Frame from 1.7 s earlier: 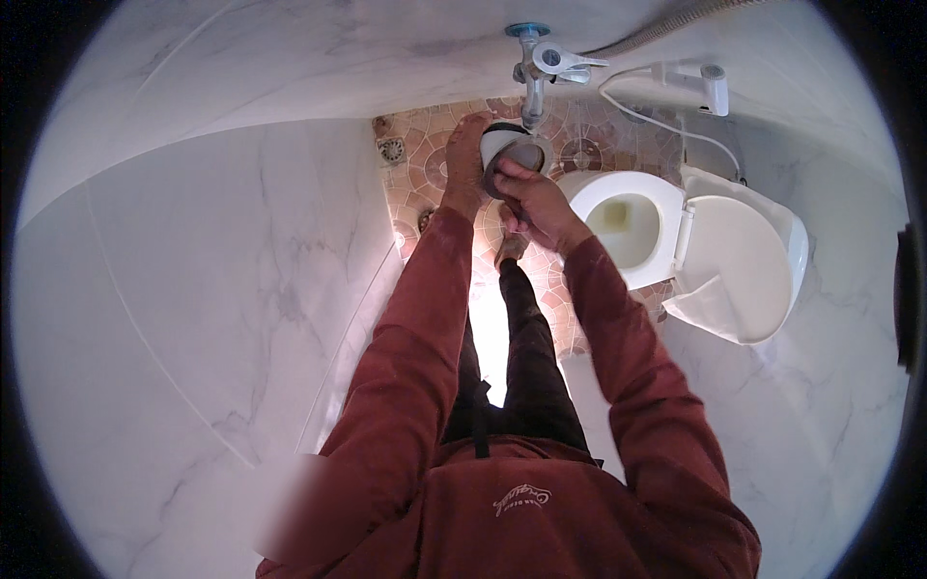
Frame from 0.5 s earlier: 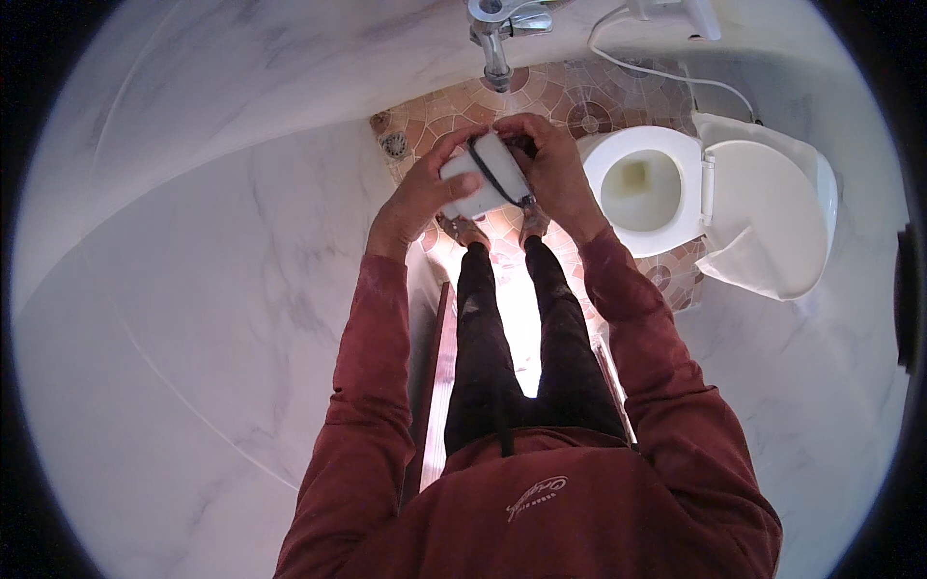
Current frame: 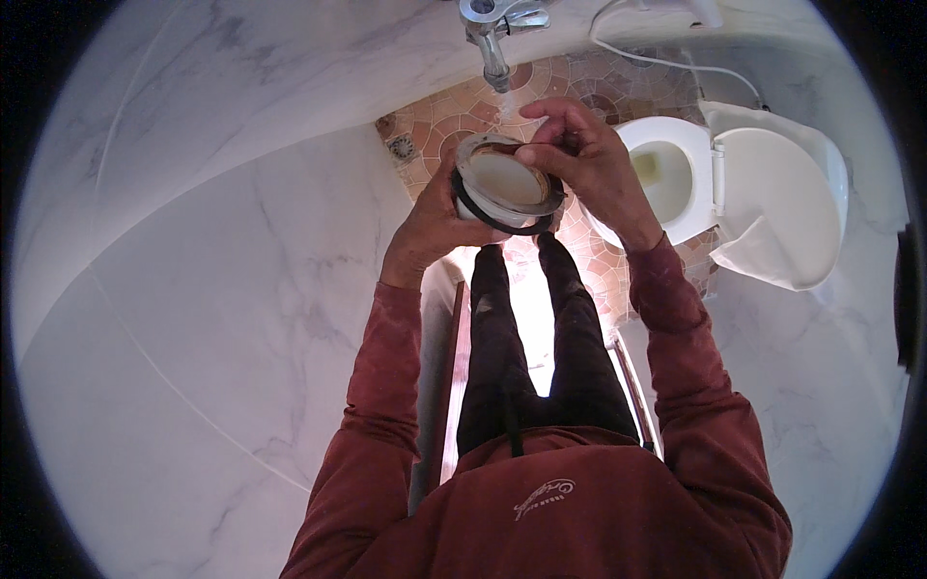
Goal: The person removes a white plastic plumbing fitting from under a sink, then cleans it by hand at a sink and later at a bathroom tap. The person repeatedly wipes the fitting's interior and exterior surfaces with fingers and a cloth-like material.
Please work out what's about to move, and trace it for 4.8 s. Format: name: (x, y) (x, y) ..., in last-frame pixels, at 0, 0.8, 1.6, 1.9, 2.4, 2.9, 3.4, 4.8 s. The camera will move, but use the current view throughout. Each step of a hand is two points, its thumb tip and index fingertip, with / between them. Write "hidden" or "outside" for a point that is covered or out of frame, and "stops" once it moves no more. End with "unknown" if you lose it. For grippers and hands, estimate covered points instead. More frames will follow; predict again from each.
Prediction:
black rubber gasket ring: (497, 217) (492, 214) (496, 210) (512, 207) (508, 215) (487, 191) (502, 166) (466, 174)
small red-handled scraping tool: (519, 146) (510, 136) (513, 139) (530, 140) (535, 161) hidden hidden (534, 139)
left hand: (513, 239)/(490, 145) (515, 234)/(499, 156) (519, 233)/(496, 152) (543, 217)/(494, 135) (530, 215)/(495, 128) (499, 204)/(495, 140) (498, 186)/(525, 154) (507, 208)/(501, 144)
right hand: (524, 150)/(525, 130) (490, 148)/(488, 135) (503, 143)/(511, 136) (525, 142)/(537, 140) (537, 159)/(555, 164) (528, 177)/(541, 183) (523, 195)/(535, 203) (521, 145)/(529, 138)

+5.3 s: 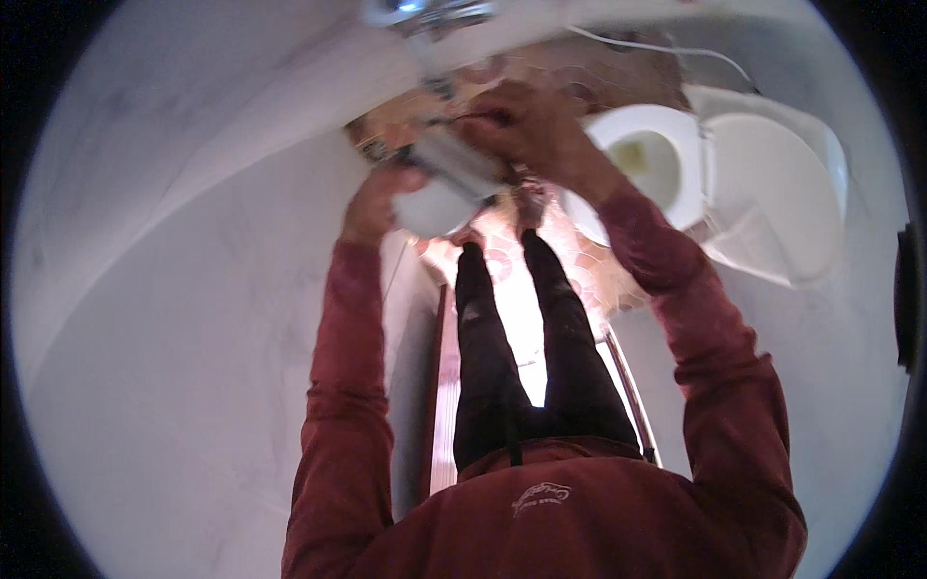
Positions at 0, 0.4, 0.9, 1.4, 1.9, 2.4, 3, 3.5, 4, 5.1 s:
white plastic drain fitting with metal rim: (445, 182) (445, 138) (459, 134) (443, 166) (444, 174) (417, 167) (470, 135) (472, 162) (472, 150) (460, 194)
black rubber gasket ring: (446, 177) (431, 153) (443, 155) (443, 171) (452, 176) (420, 184) (446, 193) (470, 201) (460, 195) (446, 237)
small red-handled scraping tool: (481, 116) (465, 106) (493, 111) (472, 118) (466, 119) (531, 117) (488, 94) (496, 112) (493, 116) (469, 141)
left hand: (415, 176)/(447, 157) (475, 197)/(422, 110) (496, 174)/(432, 101) (431, 183)/(433, 131) (412, 141)/(449, 132) (362, 154)/(404, 134) (514, 177)/(449, 99) (451, 143)/(468, 128) (506, 171)/(477, 121) (426, 158)/(457, 139)
right hand: (465, 126)/(468, 116) (466, 110)/(477, 119) (489, 118)/(502, 117) (455, 127)/(469, 119) (454, 126)/(467, 113) (512, 125)/(506, 108) (481, 101)/(482, 93) (480, 121)/(485, 108) (474, 128)/(489, 119) (454, 149)/(463, 135)

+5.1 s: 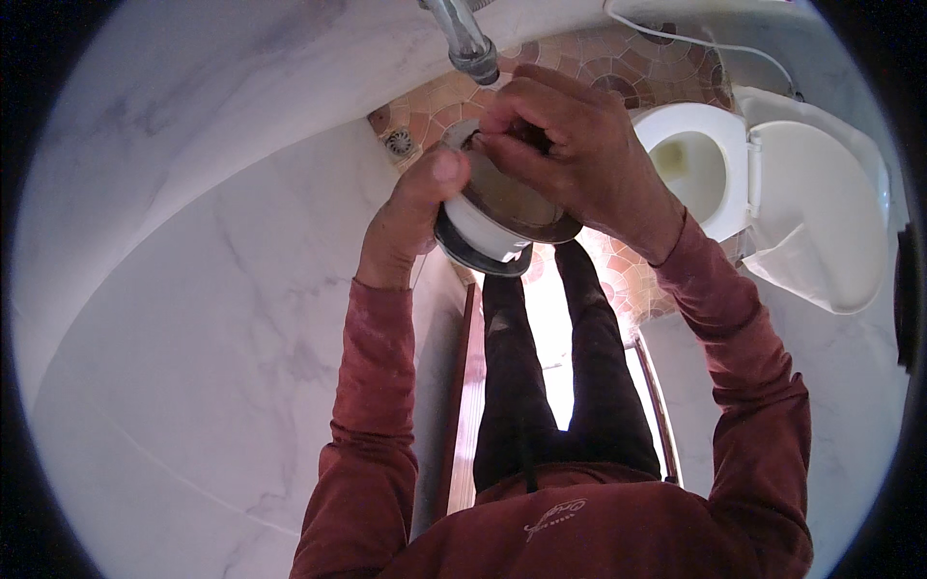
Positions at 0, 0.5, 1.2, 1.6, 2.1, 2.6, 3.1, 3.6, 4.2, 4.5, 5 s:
white plastic drain fitting with metal rim: (500, 200) (518, 236) (528, 148) (526, 149) (548, 232) (522, 179) (530, 182) (534, 183) (531, 178) (504, 171) (499, 154)
black rubber gasket ring: (481, 252) (461, 300) hidden hidden hidden hidden (521, 245) (528, 239) hidden hidden hidden
small red-handled scraping tool: (514, 135) (562, 116) hidden hidden hidden hidden (530, 122) (544, 131) (547, 148) (589, 144) (533, 127)
left hand: (459, 154)/(496, 130) (487, 181)/(499, 156) (577, 217)/(526, 90) (565, 212)/(502, 96) (553, 270)/(550, 169) (543, 238)/(522, 140) (532, 216)/(521, 135) (509, 188)/(512, 135) (521, 174)/(524, 142) (487, 174)/(481, 141) (520, 167)/(483, 117)
right hand: (495, 143)/(506, 125) (534, 132)/(539, 119) (537, 145)/(532, 141) (563, 171)/(557, 162) (519, 206)/(505, 199) (537, 219)/(525, 215) (520, 131)/(522, 115) (529, 141)/(536, 126) (540, 153)/(552, 148) (583, 139)/(584, 137) (524, 125)/(534, 112)

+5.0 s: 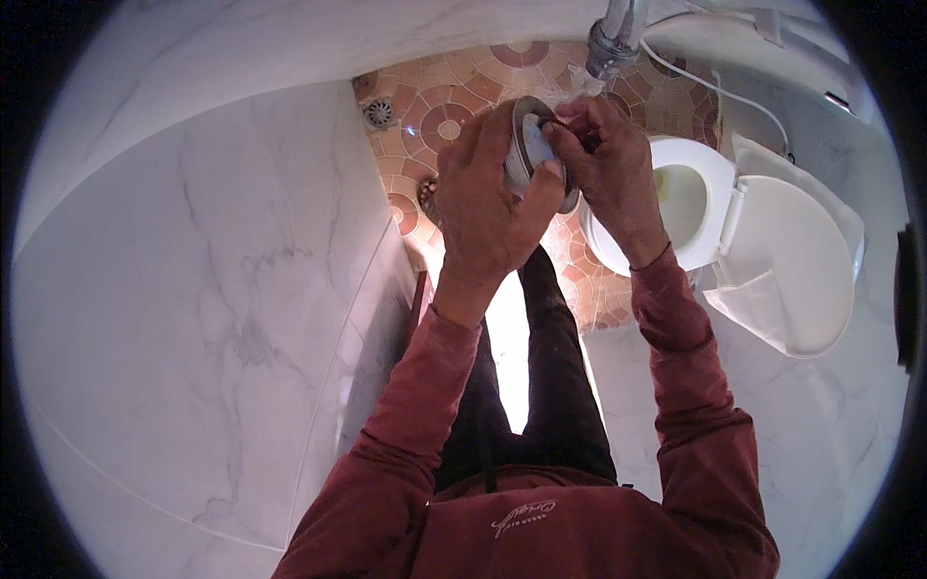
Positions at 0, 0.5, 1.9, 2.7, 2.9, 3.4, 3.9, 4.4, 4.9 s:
white plastic drain fitting with metal rim: (530, 152) (534, 152) (524, 173) (525, 172) (518, 143) (498, 141) (492, 125) (497, 111) (506, 137)
black rubber gasket ring: hidden hidden (470, 195) (502, 214) (511, 220) (535, 200) (527, 170) (527, 175) (523, 196)
small red-handled scraping tool: (562, 132) (562, 136) (544, 120) (565, 104) (566, 108) (569, 117) (559, 129) (538, 81) (581, 109)
left hand: (551, 171)/(520, 109) (561, 167)/(532, 105) (513, 94)/(529, 108) (429, 116)/(500, 114) (461, 193)/(480, 127) (468, 204)/(439, 100) (454, 112)/(470, 90) (443, 100)/(464, 94) (450, 107)/(473, 106)
right hand: (556, 128)/(565, 117) (565, 138)/(543, 129) (540, 129)/(551, 121) (554, 116)/(549, 113) (575, 108)/(559, 119) (565, 126)/(555, 150) (545, 132)/(554, 125) (524, 86)/(539, 71) (565, 120)/(566, 106)

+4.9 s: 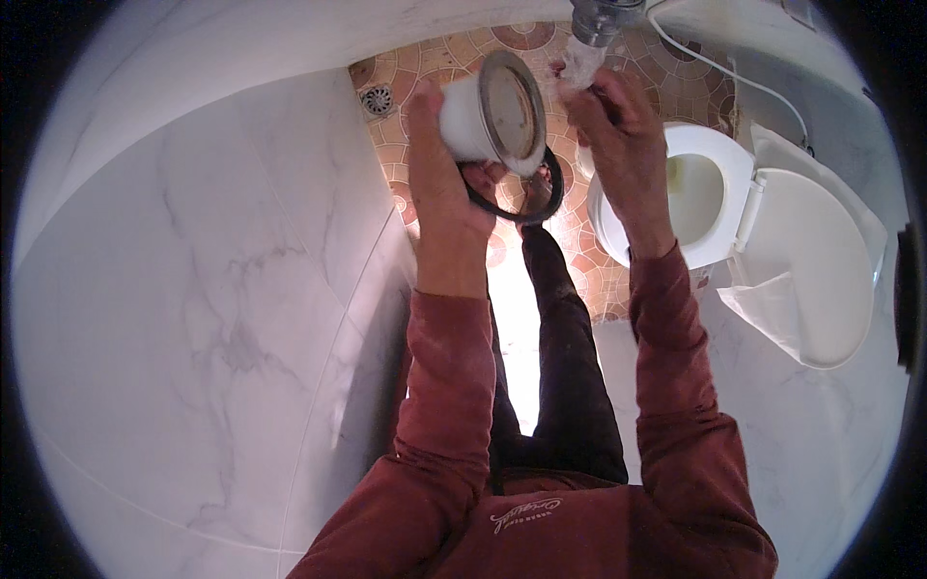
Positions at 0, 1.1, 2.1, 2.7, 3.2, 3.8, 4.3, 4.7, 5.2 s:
white plastic drain fitting with metal rim: (492, 116) (462, 102) (491, 111) (506, 105) (504, 82) (225, 327) (213, 543) outside outside
black rubber gasket ring: (513, 184) (518, 186) (514, 198) (504, 176) (553, 162) (374, 402) (297, 537) outside outside
small red-handled scraping tool: (582, 83) (543, 107) hidden hidden hidden outside (666, 454) outside hidden
left hand: (422, 82)/(455, 82) (456, 77)/(469, 80) (498, 101)/(490, 84) (486, 96)/(504, 84) (421, 66)/(493, 36) (181, 357)/(169, 282) (251, 571)/(169, 514) outside outside
right hand: (563, 95)/(565, 80) (553, 132)/(517, 98) (530, 161)/(515, 145) (517, 161)/(507, 150) unknown

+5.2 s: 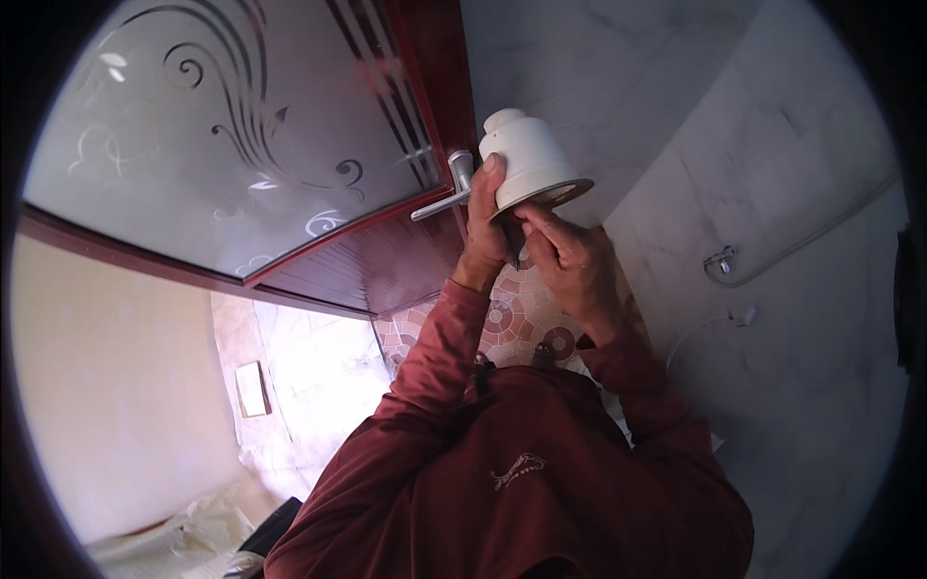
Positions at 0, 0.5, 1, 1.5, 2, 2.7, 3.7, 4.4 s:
white plastic drain fitting with metal rim: (529, 162) (575, 147) (582, 144) (552, 165) (449, 256) (267, 360) (185, 396) (149, 415)
black rubber gasket ring: (511, 246) (548, 235) (565, 230) (559, 249) (488, 324) (323, 408) (208, 399) (164, 423)
small red-handled scraping tool: hidden hidden hidden hidden (550, 193) (272, 322) (177, 363) hidden
left hand: (484, 156)/(526, 148) (552, 140)/(567, 134) (562, 135)/(567, 131) (523, 147)/(538, 145) (407, 254)/(440, 234) (275, 425)/(275, 369) (179, 432)/(181, 399) (141, 426)/(148, 409)
right hand: (532, 227)/(523, 202) (580, 200)/(580, 183) (583, 187)/(575, 180) (567, 198)/(562, 188) (553, 197)/(541, 187) (275, 332)/(280, 333) (176, 367)/(179, 364) (159, 399)/(167, 404)

